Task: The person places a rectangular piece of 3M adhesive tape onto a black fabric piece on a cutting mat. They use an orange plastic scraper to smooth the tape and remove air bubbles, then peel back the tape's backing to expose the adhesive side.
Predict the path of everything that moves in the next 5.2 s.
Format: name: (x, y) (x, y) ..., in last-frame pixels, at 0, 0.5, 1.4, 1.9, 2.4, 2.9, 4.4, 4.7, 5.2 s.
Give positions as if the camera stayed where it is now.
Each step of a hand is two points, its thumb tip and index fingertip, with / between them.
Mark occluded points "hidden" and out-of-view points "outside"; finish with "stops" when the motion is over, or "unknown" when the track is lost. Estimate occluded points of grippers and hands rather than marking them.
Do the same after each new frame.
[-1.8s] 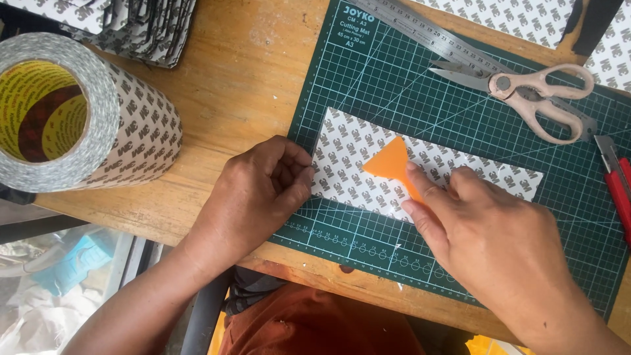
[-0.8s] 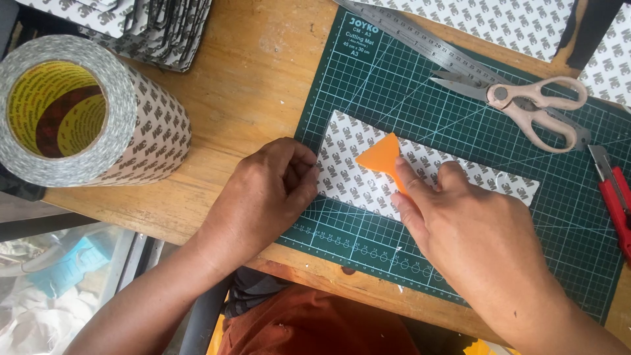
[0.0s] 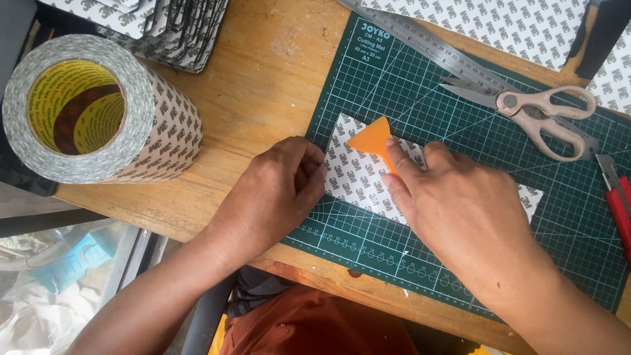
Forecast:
orange plastic scraper: (382, 147) (373, 130) (387, 174) (407, 170) (459, 104) (459, 121) (482, 160) stops
rectangular 3M tape sheet: (430, 182) (368, 179) (428, 175) (406, 178) (467, 209) (463, 210) (459, 197) stops
left hand: (322, 173)/(320, 167) (322, 173)/(319, 165) (311, 163)/(322, 170) (311, 151)/(332, 140) (410, 156)/(456, 150) (420, 192)/(450, 143) (303, 184)/(331, 183) (310, 207)/(334, 198) (327, 206)/(334, 191)
right hand: (392, 182)/(392, 138) (375, 163)/(378, 119) (392, 201)/(397, 160) (417, 198)/(418, 150) (478, 158)/(460, 158) (475, 159)/(462, 146) (341, 193)/(360, 203) (356, 195)/(351, 203) (359, 198)/(359, 198)

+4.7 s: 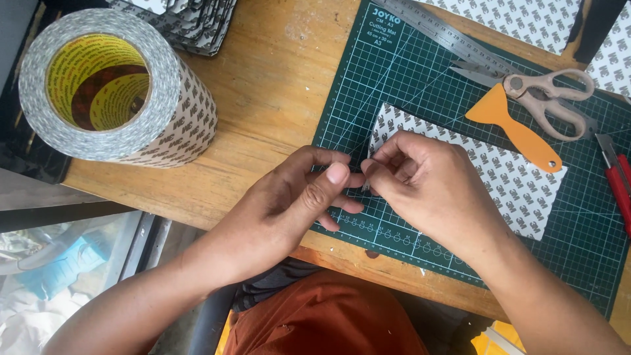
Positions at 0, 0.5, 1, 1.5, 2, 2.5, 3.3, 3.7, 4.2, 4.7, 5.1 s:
rectangular 3M tape sheet: (473, 168) (473, 169) (473, 168) (474, 165) (477, 164) (433, 159) (433, 162) (442, 160) (480, 169) (504, 170) (521, 173)
black fabric piece: hidden hidden hidden hidden (375, 154) (380, 144) (393, 127) (401, 143) (412, 155) (416, 158) (424, 162)
left hand: (340, 173)/(355, 171) (348, 181)/(352, 167) (372, 175)/(371, 188) (372, 167)/(368, 182) (357, 172)/(353, 172) (347, 156)/(340, 156) (389, 203)/(398, 160) (384, 161)/(374, 162) (373, 168)/(395, 151) (393, 177)/(390, 148) (396, 170)/(383, 160)
right hand: (372, 172)/(368, 181) (374, 176)/(373, 177) (379, 175)/(377, 176) (379, 176)/(378, 176) (386, 178)/(387, 181) (429, 180)/(431, 184) (431, 182)/(427, 183) (450, 181)/(444, 184) (528, 197)/(521, 184) (572, 190)/(532, 145) (598, 192)/(552, 131)

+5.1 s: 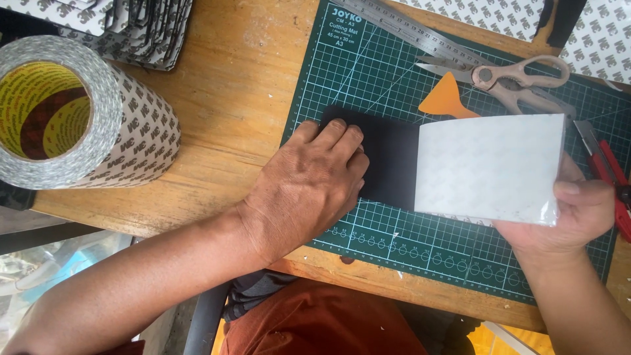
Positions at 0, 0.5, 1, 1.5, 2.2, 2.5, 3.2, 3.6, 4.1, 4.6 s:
rectangular 3M tape sheet: (488, 169) (492, 183) (508, 190) (517, 196) (512, 195) (560, 214) hidden hidden (472, 171) (449, 169)
black fabric piece: (388, 163) (398, 167) (401, 168) (405, 169) (358, 156) (358, 156) (358, 156) (358, 156) (401, 170) (380, 163)
left hand: (362, 173)/(350, 163) (379, 189)/(388, 146) (378, 188)/(385, 144) (379, 187)/(383, 145) (454, 187)/(435, 169) (527, 203)/(543, 212) (488, 183)/(513, 193) (485, 183)/(514, 191) (380, 205)/(378, 187) (371, 217)/(366, 192)
right hand: (564, 185)/(517, 123) (564, 211)/(529, 160) (589, 217)/(540, 155) (601, 232)/(585, 162) (582, 235)/(558, 167) (559, 232)/(540, 218) (498, 210)/(500, 213) (501, 207)/(497, 196) (519, 204)/(517, 203) (482, 202)/(485, 198)

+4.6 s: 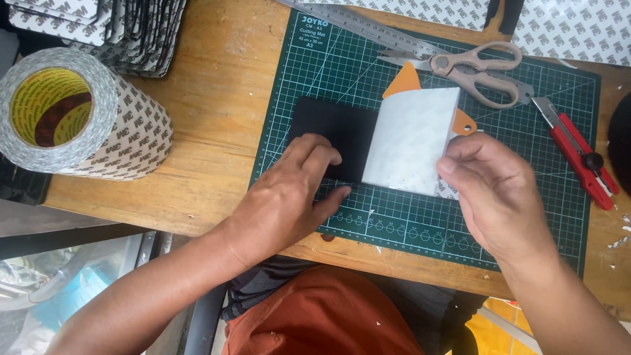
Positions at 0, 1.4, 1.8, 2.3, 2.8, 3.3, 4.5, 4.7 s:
rectangular 3M tape sheet: (412, 141) (440, 129) (473, 138) (432, 144) (388, 149) (375, 139) stops
black fabric piece: (347, 138) (310, 123) (310, 123) (310, 123) (310, 123) hidden hidden hidden
left hand: (345, 189)/(337, 165) (446, 139)/(414, 141) (408, 154)/(428, 150) (436, 133)/(445, 139) (345, 82)/(322, 98) (299, 110)/(284, 120) (290, 137)/(280, 138) (287, 139)/(277, 139)
right hand: (444, 168)/(445, 164) (441, 176)/(439, 161) (428, 185)/(429, 164) (452, 175)/(430, 173) (420, 175)/(419, 157) (412, 178)/(411, 163) (393, 197)/(382, 180) (392, 197)/(379, 180)

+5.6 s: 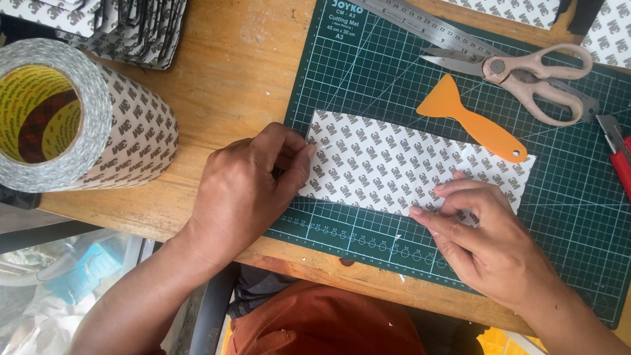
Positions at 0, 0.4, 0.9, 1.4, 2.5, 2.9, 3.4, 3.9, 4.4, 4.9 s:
rectangular 3M tape sheet: (414, 168) (415, 169) (414, 169) (413, 168) (407, 175) (403, 176) (401, 178) (404, 178) (410, 176) (415, 180)
left hand: (310, 153)/(295, 150) (310, 155)/(296, 153) (306, 155)/(293, 156) (307, 155)/(294, 157) (303, 155)/(291, 160) (303, 153)/(292, 160) (304, 152)/(292, 159) (301, 152)/(291, 163) (305, 148)/(290, 155) (361, 205)/(358, 160)
right hand: (426, 231)/(416, 213) (429, 231)/(416, 212) (433, 228)/(415, 212) (441, 239)/(394, 209) (402, 251)/(362, 201) (381, 245)/(340, 201) (378, 237)/(335, 197) (381, 239)/(336, 198) (387, 238)/(337, 198) (383, 241)/(355, 208)

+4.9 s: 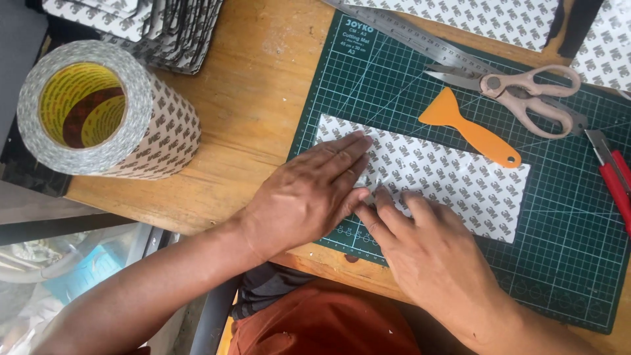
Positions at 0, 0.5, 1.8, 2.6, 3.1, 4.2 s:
orange plastic scraper: (466, 128) (466, 128) (437, 178) (425, 194) (430, 135) (418, 136)
rectangular 3M tape sheet: (419, 177) (421, 177) (421, 177) (427, 164) (421, 167) (417, 173)
left hand: (370, 197)/(368, 157) (351, 194)/(378, 170) (398, 261)/(405, 214) (381, 252)/(373, 188) (370, 245)/(370, 190) (369, 249)/(368, 190)
right hand: (388, 237)/(362, 204) (499, 166)/(515, 130) (429, 223)/(438, 174) (427, 240)/(423, 194) (433, 190)/(434, 140) (423, 191)/(424, 138)

